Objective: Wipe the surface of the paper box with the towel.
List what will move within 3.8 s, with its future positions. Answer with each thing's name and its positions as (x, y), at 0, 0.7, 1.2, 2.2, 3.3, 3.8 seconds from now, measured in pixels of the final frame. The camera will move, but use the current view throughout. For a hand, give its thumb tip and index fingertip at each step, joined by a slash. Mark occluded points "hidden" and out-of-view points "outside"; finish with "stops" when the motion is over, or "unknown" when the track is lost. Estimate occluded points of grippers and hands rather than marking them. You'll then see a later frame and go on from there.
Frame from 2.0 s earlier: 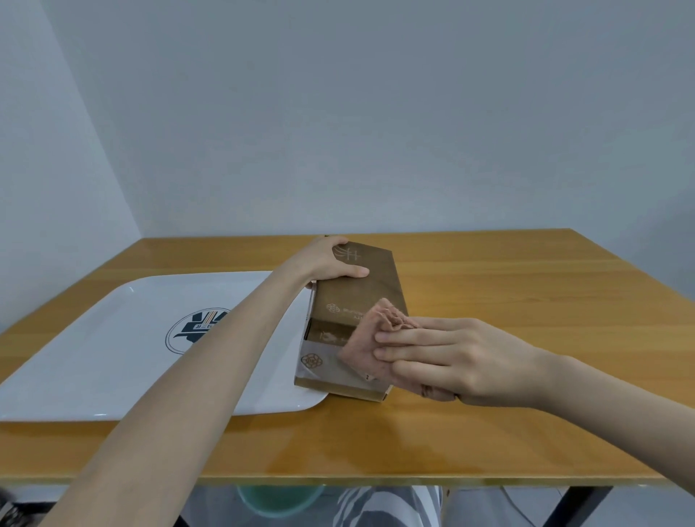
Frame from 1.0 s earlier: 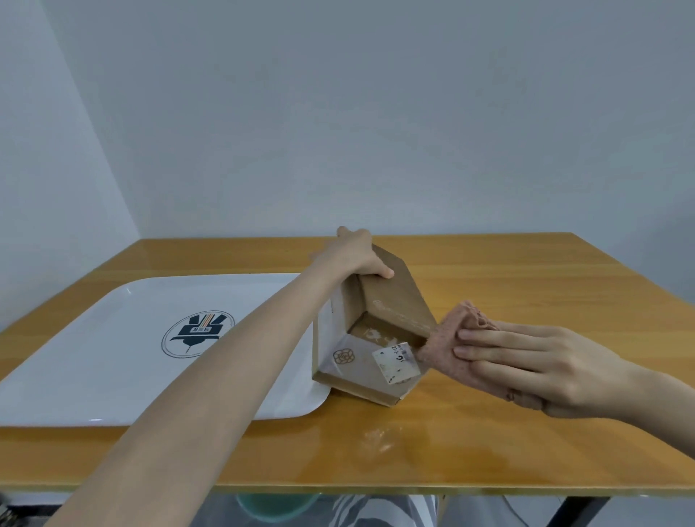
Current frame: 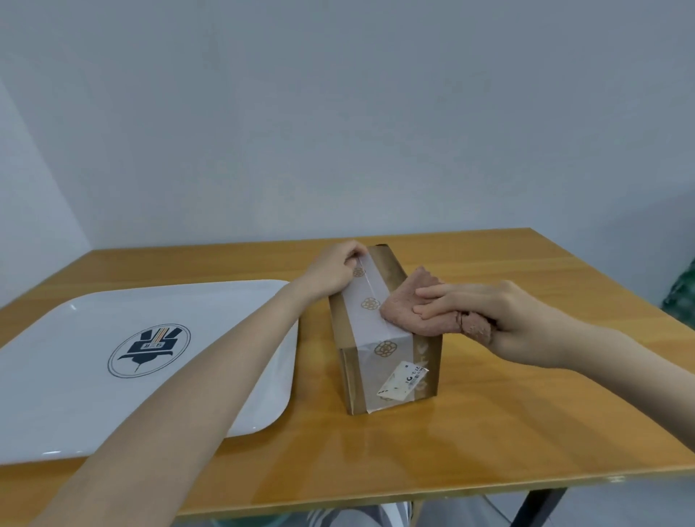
brown cardboard box: (383, 329) (391, 332) (389, 331) (327, 328) (315, 332) (316, 332)
pink towel: (426, 306) (394, 260) (386, 231) (380, 263) (325, 286) (321, 314)
left hand: (347, 262)/(363, 255) (357, 257)/(367, 246) (356, 258)/(364, 239) (291, 242)/(300, 244) (301, 266)/(293, 248) (299, 268)/(290, 249)
right hand: (448, 314)/(419, 309) (419, 260)/(391, 269) (400, 237)/(385, 247) (387, 259)/(366, 253) (356, 282)/(316, 284) (349, 310)/(309, 315)

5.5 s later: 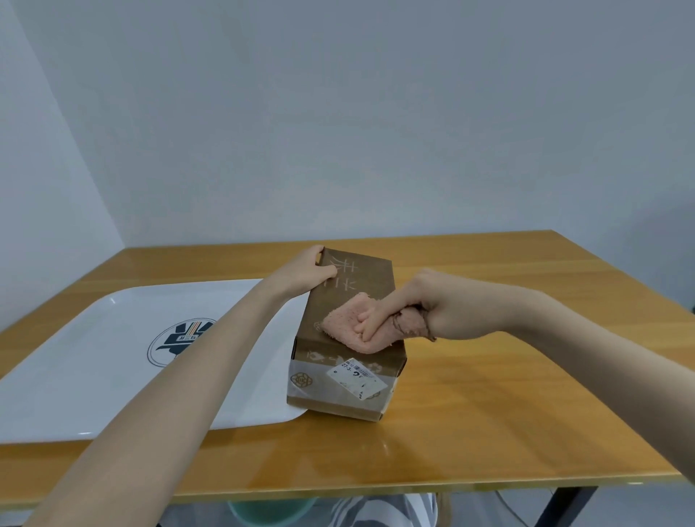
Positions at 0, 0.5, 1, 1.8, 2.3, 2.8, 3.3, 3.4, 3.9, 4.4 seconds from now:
brown cardboard box: (347, 332) (349, 331) (350, 331) (351, 330) (352, 328) (415, 332) (416, 336) (417, 335) (448, 323) (446, 297)
pink towel: (365, 323) (389, 318) (450, 307) (460, 342) (469, 342) stops
left hand: (333, 272)/(336, 270) (333, 271)/(333, 271) (334, 270)/(333, 271) (342, 248)/(332, 257) (312, 235)/(330, 249) (356, 280)/(360, 290) (355, 323)/(370, 320) (359, 322)/(375, 322) (382, 300)/(394, 312) (382, 254)/(398, 260)
right hand: (401, 321)/(359, 331) (426, 308)/(386, 330) (452, 293)/(437, 299) (453, 310)/(454, 297) (386, 267)/(378, 275) (432, 264)/(417, 290) (381, 271)/(381, 252) (364, 288)/(376, 265) (431, 256)/(425, 242) (472, 229)/(431, 250)

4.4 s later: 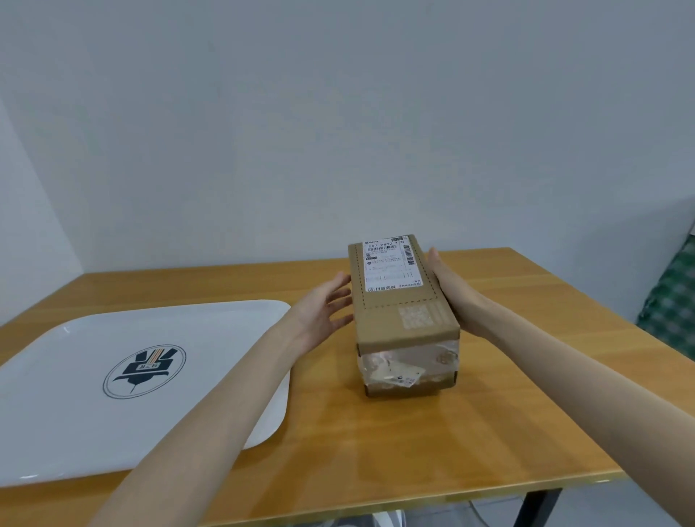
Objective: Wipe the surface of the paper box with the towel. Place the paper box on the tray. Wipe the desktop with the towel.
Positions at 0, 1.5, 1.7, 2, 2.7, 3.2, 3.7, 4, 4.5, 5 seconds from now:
brown cardboard box: (402, 315) (82, 350) (38, 365) (13, 370) (21, 372) (119, 361) stops
pink towel: (434, 356) (434, 356) (434, 356) (434, 356) (434, 356) (434, 356) (423, 356) (417, 350) (338, 313) (295, 302)
right hand: (428, 250)/(393, 270) (106, 304)/(147, 293) (48, 322)/(116, 298) (25, 321)/(78, 300) (108, 313)/(143, 300) (331, 316)/(321, 309) (417, 343)/(424, 330) (410, 332)/(415, 325) (325, 308)/(309, 308) (278, 297)/(280, 294)

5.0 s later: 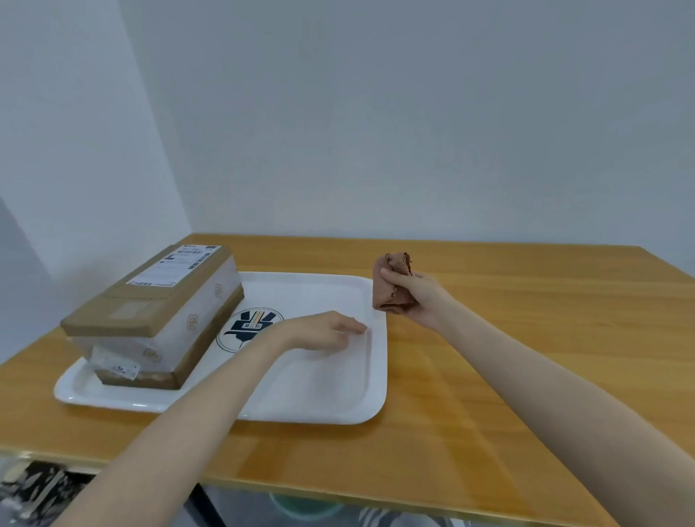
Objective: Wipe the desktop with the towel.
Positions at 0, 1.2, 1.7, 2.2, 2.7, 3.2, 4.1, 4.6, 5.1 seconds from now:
pink towel: (392, 283) (425, 255) (292, 238) (283, 239) (283, 244) (285, 229) (227, 230) (231, 233) (212, 252)
white tray with logo: (240, 340) (325, 347) stops
left hand: (339, 340)/(361, 329) (368, 300)/(390, 286) (259, 274)/(265, 258) (258, 272)/(263, 257) (257, 273)/(262, 258) (258, 273)/(263, 257) (245, 281)/(240, 290) (247, 281)/(237, 292) (250, 280)/(241, 288)
right hand: (378, 275)/(379, 272) (414, 251)/(413, 245) (308, 256)/(283, 244) (309, 248)/(284, 249) (314, 253)/(284, 249) (315, 242)/(288, 241) (261, 239)/(234, 242) (257, 231)/(241, 236) (242, 253)/(217, 263)

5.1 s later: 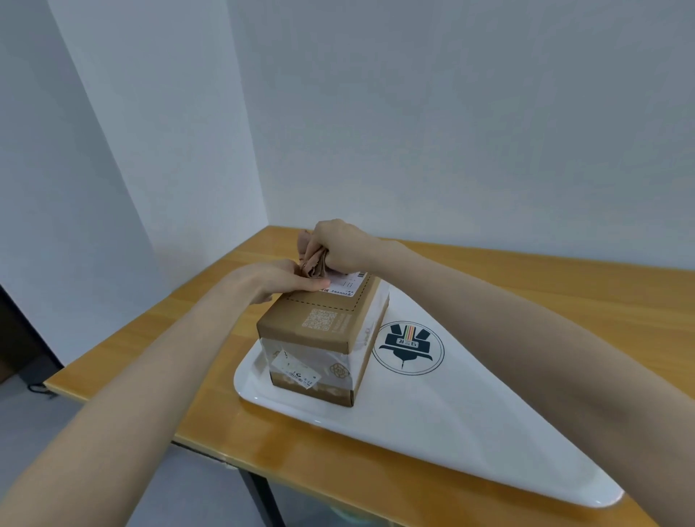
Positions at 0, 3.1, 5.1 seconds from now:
pink towel: (312, 254) (457, 275) (556, 323)
right hand: (330, 254)/(305, 262) (460, 279)/(450, 264) (563, 319)/(548, 314)

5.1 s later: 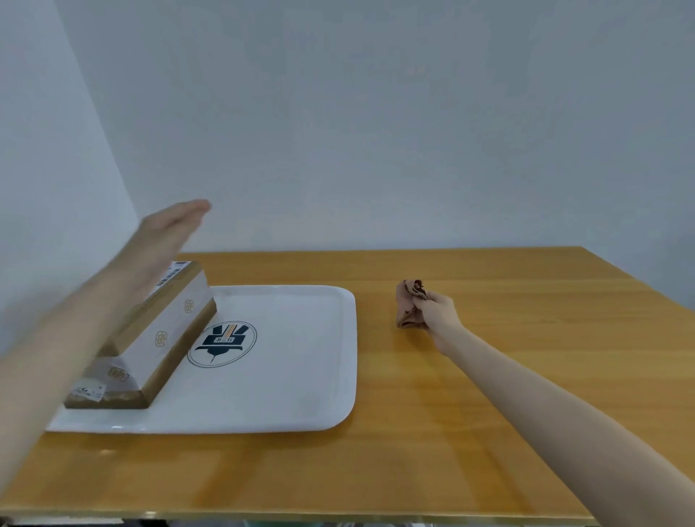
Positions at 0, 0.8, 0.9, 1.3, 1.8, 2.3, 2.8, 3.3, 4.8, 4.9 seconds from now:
pink towel: (410, 304) (376, 285) (372, 282) (362, 292) (373, 333) (376, 296) (373, 355) (381, 421) (337, 471) (381, 460)
left hand: (208, 210)/(218, 197) (346, 296)/(336, 274) (348, 291)/(341, 275) (351, 295)/(343, 285) (347, 293)/(342, 281) (347, 293)/(341, 282) (351, 303)/(344, 288) (363, 341)/(362, 319) (355, 345)/(352, 320) (355, 345)/(352, 320)
right hand: (415, 300)/(404, 298) (380, 277)/(370, 289) (375, 275)/(368, 285) (380, 291)/(357, 288) (398, 333)/(368, 334) (394, 295)/(367, 294) (398, 356)/(366, 353) (418, 419)/(372, 420) (373, 456)/(333, 468) (416, 451)/(373, 458)

